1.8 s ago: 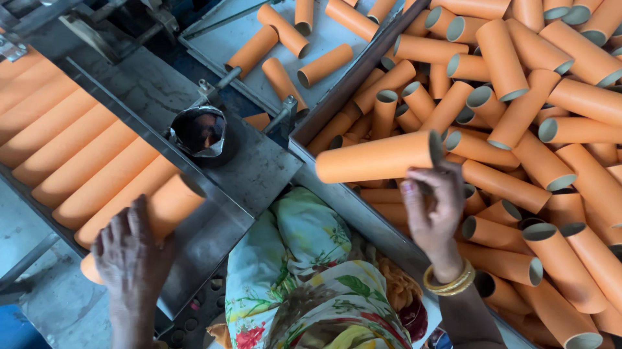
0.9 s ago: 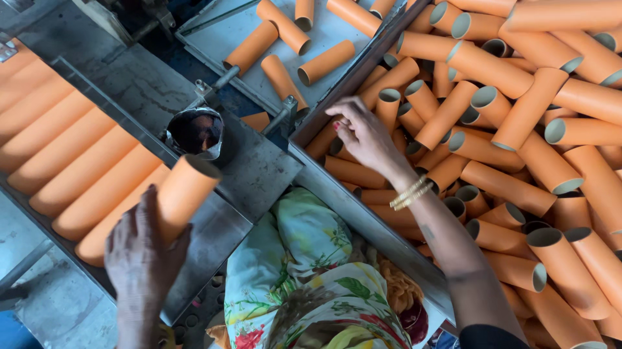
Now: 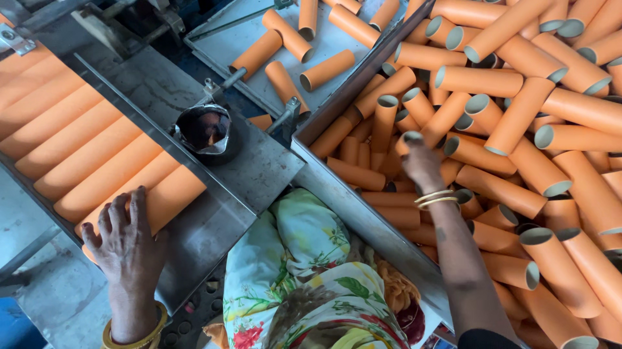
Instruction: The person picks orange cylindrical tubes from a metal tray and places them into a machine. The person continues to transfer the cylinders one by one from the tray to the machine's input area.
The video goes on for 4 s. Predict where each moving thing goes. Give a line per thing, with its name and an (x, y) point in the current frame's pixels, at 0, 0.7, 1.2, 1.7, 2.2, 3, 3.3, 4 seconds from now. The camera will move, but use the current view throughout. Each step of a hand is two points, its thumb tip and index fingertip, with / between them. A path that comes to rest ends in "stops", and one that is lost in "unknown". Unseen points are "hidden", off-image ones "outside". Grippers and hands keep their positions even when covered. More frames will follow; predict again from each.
orange cardboard tube: (151, 211) (130, 182) stops
orange cardboard tube: (408, 145) (275, 219) (165, 204) (175, 209) (132, 191) stops
orange cardboard tube: hidden hidden hidden hidden (380, 92) (153, 212) (164, 218) (150, 208)
left hand: (165, 234)/(137, 190) (262, 247)/(231, 195) (174, 232)/(137, 196) (184, 229)/(147, 193) (220, 218)/(179, 175) (163, 244)/(126, 204) (168, 247)/(133, 204) (171, 234)/(134, 202)
right hand: (404, 157)/(403, 141) (305, 247)/(308, 235) (335, 175)/(332, 147) (343, 173)/(344, 166) (405, 115)/(424, 109) (383, 107)/(398, 101) (390, 113)/(403, 101) (468, 130)/(459, 117)

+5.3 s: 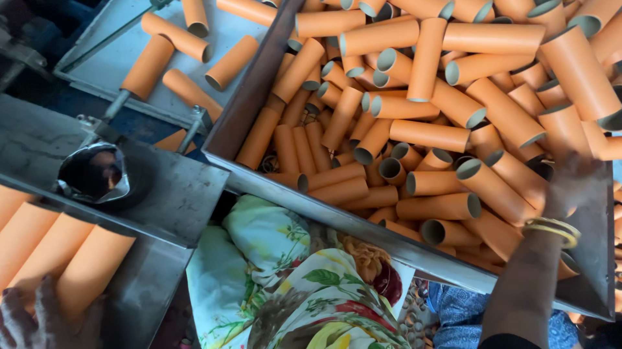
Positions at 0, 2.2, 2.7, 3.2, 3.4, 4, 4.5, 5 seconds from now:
orange cardboard tube: (89, 274) outside stops
orange cardboard tube: hidden hidden hidden (312, 148) (299, 133) (18, 282) (8, 249) outside
orange cardboard tube: hidden hidden hidden hidden hidden (382, 92) (364, 98) (195, 236)
right hand: (562, 153)/(598, 142) (511, 133)/(541, 135) (407, 120)/(410, 109) (306, 159)/(303, 122) (306, 139)/(316, 89) (351, 113)/(371, 81) (379, 95)/(378, 78) (256, 228)/(242, 222)

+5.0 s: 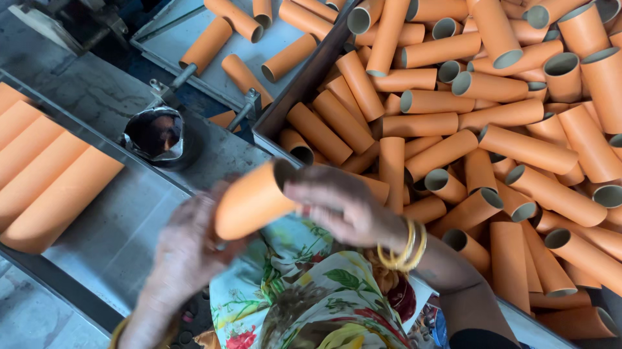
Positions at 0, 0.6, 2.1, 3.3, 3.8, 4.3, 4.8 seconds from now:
orange cardboard tube: (255, 199) (77, 187) (25, 179) hidden hidden hidden hidden
orange cardboard tube: (392, 174) (394, 165) (64, 192) outside stops
orange cardboard tube: hidden hidden (349, 131) (77, 200) (31, 216) outside outside
short orange cardboard tube: hidden hidden hidden hidden (358, 142) (209, 156) (205, 122)
left hand: (246, 234)/(222, 176) (90, 213)/(45, 194) (109, 209)/(62, 176) (80, 224)/(50, 206) (117, 189)/(78, 165) (225, 182)/(198, 136) (243, 158)/(209, 118)
right hand: (308, 204)/(299, 194) (391, 133)/(397, 129) (351, 142)/(366, 91) (320, 119)/(303, 99) (375, 118)/(357, 98) (275, 142)/(264, 128) (312, 117)/(307, 99)

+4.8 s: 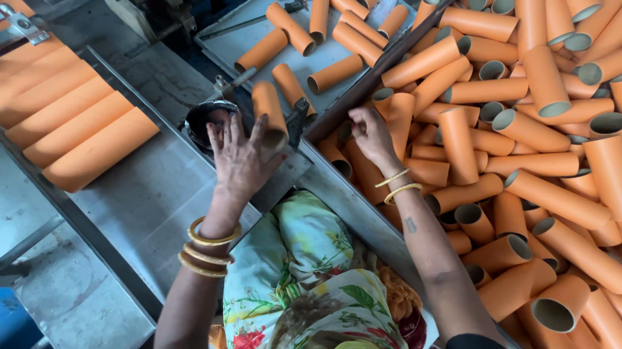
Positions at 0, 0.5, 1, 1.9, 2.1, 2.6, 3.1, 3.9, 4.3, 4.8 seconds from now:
short orange cardboard tube: (269, 114) (243, 97) (243, 97) (243, 97) (243, 97) hidden hidden hidden hidden hidden
orange cardboard tube: hidden hidden (325, 139) (102, 149) (102, 133) (102, 133) (102, 133) hidden hidden hidden
orange cardboard tube: hidden hidden hidden (376, 116) (364, 110) (139, 145) (121, 145) (95, 124) stops
orange cardboard tube: hidden hidden hidden hidden hidden (384, 142) (411, 103) (126, 141) (122, 134) (152, 135)
orange cardboard tube: (459, 145) (459, 145) (459, 145) (459, 145) (459, 145) (459, 145) (459, 145) (455, 139) (415, 141) (295, 176)
left hand: (285, 155)/(262, 113) (286, 162)/(281, 137) (307, 193)/(299, 139) (147, 149)/(110, 119) (243, 162)/(214, 109) (153, 166)/(124, 134) (157, 153)/(118, 121) (134, 171)/(103, 132) (121, 169)/(88, 137) (271, 218)/(261, 153)
right hand: (351, 129)/(349, 112) (360, 154)/(361, 149) (374, 158)/(376, 156) (409, 125)/(400, 107) (409, 130)/(404, 107) (399, 126)/(417, 106) (413, 123)/(421, 116) (430, 168)/(444, 152) (431, 140)/(431, 128) (318, 192)/(315, 186)

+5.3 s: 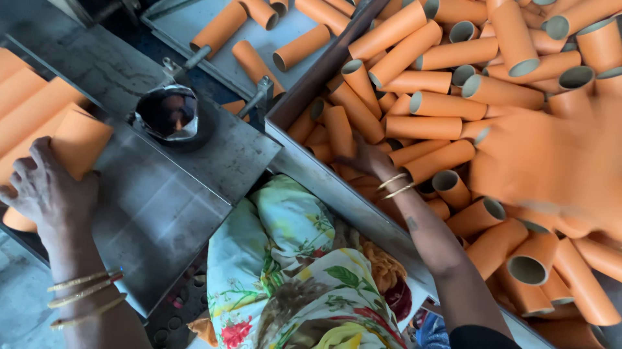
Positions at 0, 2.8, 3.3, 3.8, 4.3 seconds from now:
orange cardboard tube: hidden (91, 156) (62, 144) stops
orange cardboard tube: hidden (435, 127) (235, 169) (81, 162) (57, 176)
orange cardboard tube: hidden hidden (423, 103) (423, 103) (398, 105)
left hand: (89, 179)/(49, 152) (121, 182)/(84, 147) (262, 208)/(223, 148) (90, 190)/(53, 166) (190, 183)/(150, 136)
right hand: (337, 158)/(356, 126) (418, 137)/(452, 101) (307, 182)/(298, 152) (392, 139)/(416, 116) (403, 118)/(410, 105)

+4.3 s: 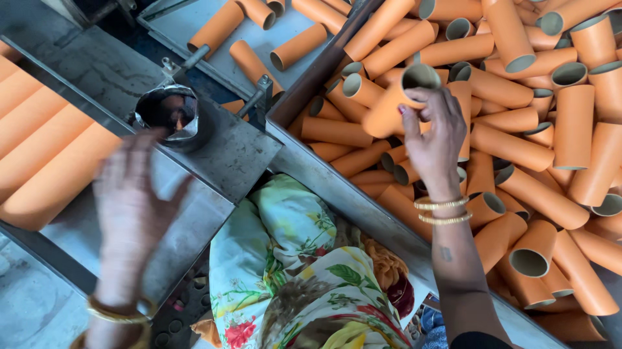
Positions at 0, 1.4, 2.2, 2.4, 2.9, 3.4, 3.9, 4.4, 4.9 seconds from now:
orange cardboard tube: hidden (63, 184) outside outside outside outside hidden hidden hidden
orange cardboard tube: hidden (362, 95) (75, 186) (69, 181) (56, 178) (23, 161) (23, 161) hidden hidden
orange cardboard tube: hidden hidden (102, 229) (110, 196) (97, 186) (13, 180) stops
orange cardboard tube: hidden hidden hidden hidden hidden (343, 107) (134, 181) (82, 192) (51, 181)
orange cardboard tube: hidden hidden hidden hidden hidden (361, 166) (360, 162) (389, 132) (211, 184)
left hand: (192, 183)/(151, 135) (104, 187)/(59, 159) (170, 216)/(105, 147) (145, 207)/(85, 152) (132, 198)/(75, 156) (224, 209)/(185, 152) (161, 199)/(129, 151) (132, 196)/(85, 156) (220, 210)/(202, 154)
right hand: (403, 113)/(411, 100) (392, 100)/(394, 91) (146, 197)/(132, 156) (199, 169)/(185, 147) (311, 147)/(302, 117) (361, 133)/(386, 87) (342, 155)/(352, 118) (396, 144)/(413, 138) (308, 178)/(301, 162)

